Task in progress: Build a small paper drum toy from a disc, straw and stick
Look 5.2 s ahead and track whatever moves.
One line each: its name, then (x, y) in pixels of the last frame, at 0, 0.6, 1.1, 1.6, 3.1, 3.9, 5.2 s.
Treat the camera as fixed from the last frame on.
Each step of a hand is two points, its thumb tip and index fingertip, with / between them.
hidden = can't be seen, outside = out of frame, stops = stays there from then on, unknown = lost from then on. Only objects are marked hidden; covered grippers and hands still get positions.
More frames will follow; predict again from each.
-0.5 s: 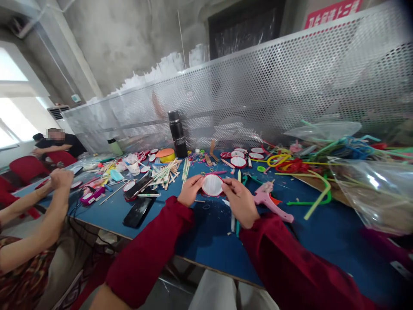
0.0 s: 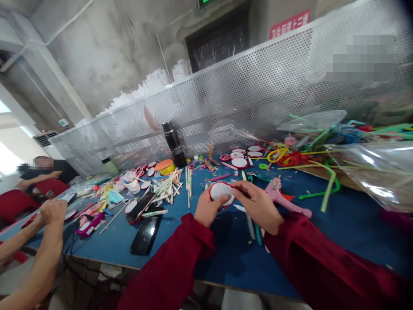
red and white paper drum disc: (221, 193) (221, 192) (224, 198) (224, 197) (225, 211) (225, 197) (223, 189)
left hand: (231, 195)/(226, 186) (235, 207)/(220, 176) (237, 213)/(228, 184) (238, 215)/(227, 184) (217, 188)/(219, 198) (239, 212)/(227, 183) (230, 200)/(219, 175)
right hand: (231, 189)/(229, 188) (232, 193)/(228, 184) (232, 194)/(229, 189) (232, 193)/(229, 189) (229, 199)/(226, 201) (236, 189)/(230, 185) (232, 192)/(227, 177)

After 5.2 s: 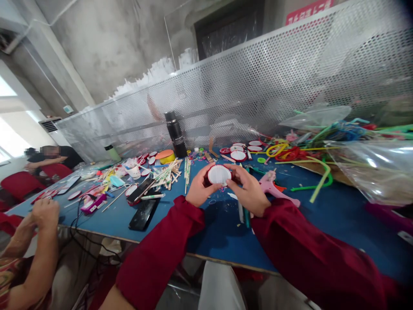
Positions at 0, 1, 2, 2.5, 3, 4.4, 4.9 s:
red and white paper drum disc: (219, 176) (218, 180) (216, 184) (216, 187) (217, 186) (214, 187) (219, 184)
left hand: (225, 186)/(216, 163) (227, 190)/(220, 168) (215, 174)/(215, 175) (216, 174)/(217, 179) (212, 172)/(217, 177) (209, 177)/(213, 179) (216, 177)/(218, 174)
right hand: (227, 179)/(223, 165) (228, 179)/(224, 172) (223, 182)/(221, 178) (224, 183)/(220, 177) (225, 181)/(223, 177) (240, 166)/(239, 163) (225, 183)/(225, 182)

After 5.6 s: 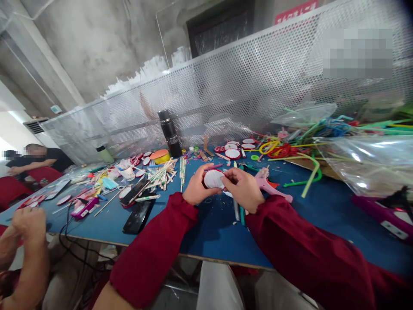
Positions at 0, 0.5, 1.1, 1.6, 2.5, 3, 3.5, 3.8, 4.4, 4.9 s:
left hand: (224, 194)/(215, 166) (210, 172)/(213, 173) (217, 189)/(213, 166) (216, 186)/(214, 167) (220, 190)/(214, 164) (220, 191)/(212, 164) (219, 192)/(212, 164) (220, 194)/(214, 164) (225, 199)/(222, 166) (225, 200)/(223, 169)
right hand: (222, 177)/(224, 180) (219, 180)/(221, 181) (228, 180)/(224, 174) (227, 180)/(223, 173) (228, 181)/(218, 168) (218, 183)/(216, 168) (219, 183)/(215, 167) (220, 179)/(218, 167) (224, 173)/(223, 173) (225, 174)/(225, 176)

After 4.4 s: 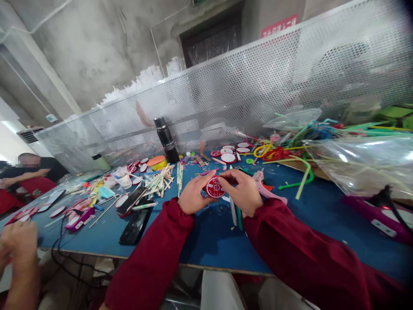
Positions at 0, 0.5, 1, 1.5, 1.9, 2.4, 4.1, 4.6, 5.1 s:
red and white paper drum disc: (215, 187) (216, 188) (216, 188) (217, 189) (217, 190) (208, 184) (208, 193) (213, 200) (213, 200)
left hand: (222, 204)/(217, 171) (222, 205)/(218, 174) (222, 205)/(218, 173) (222, 204)/(219, 175) (223, 207)/(220, 176) (203, 176)/(213, 195) (207, 188)/(206, 184) (203, 232)/(209, 221) outside
right hand: (219, 178)/(219, 178) (221, 179)/(221, 181) (221, 178)/(221, 180) (221, 179)/(223, 183) (221, 178)/(223, 183) (216, 181)/(216, 185) (240, 162)/(244, 156) (256, 184)/(257, 170) (292, 297)/(274, 283)

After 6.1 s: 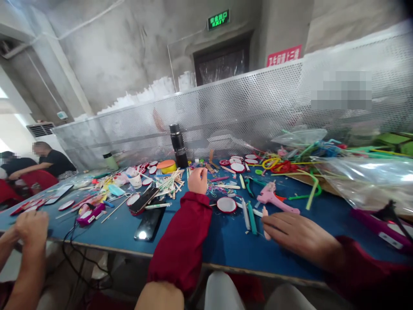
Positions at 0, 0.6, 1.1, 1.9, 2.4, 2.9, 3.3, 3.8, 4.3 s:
pink pen-shaped craft knife: (266, 223) (262, 181) (260, 172) (280, 174) (269, 180) (264, 182) (264, 183) (259, 179) (257, 180)
pale paper straw: hidden hidden hidden hidden hidden hidden (179, 173) (222, 173) (236, 175)
left hand: (206, 169)/(207, 171) (202, 169)/(205, 172) (204, 158)/(207, 158) (201, 173)/(202, 174) (195, 178)/(197, 175) (188, 177)/(184, 174) (182, 178)/(183, 179) (220, 164)/(219, 164) (235, 166)/(234, 170)
right hand: (272, 228)/(264, 228) (257, 181)/(253, 178) (252, 170)/(250, 165) (265, 167)/(272, 168) (254, 175)/(258, 174) (251, 179)/(255, 177) (251, 180)/(253, 179) (247, 180)/(245, 175) (244, 183)/(247, 175)

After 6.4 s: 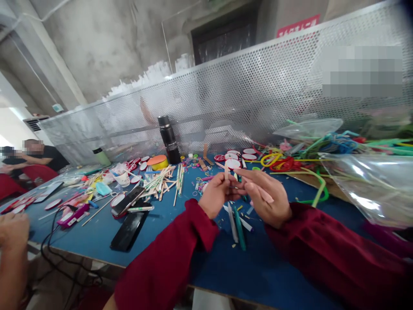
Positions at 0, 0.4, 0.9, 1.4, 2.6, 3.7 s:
pink pen-shaped craft knife: (258, 189) (253, 189) stops
left hand: (235, 178)/(234, 181) (241, 180)/(240, 182) stops
right hand: (246, 184)/(236, 174) (243, 185)/(241, 182) stops

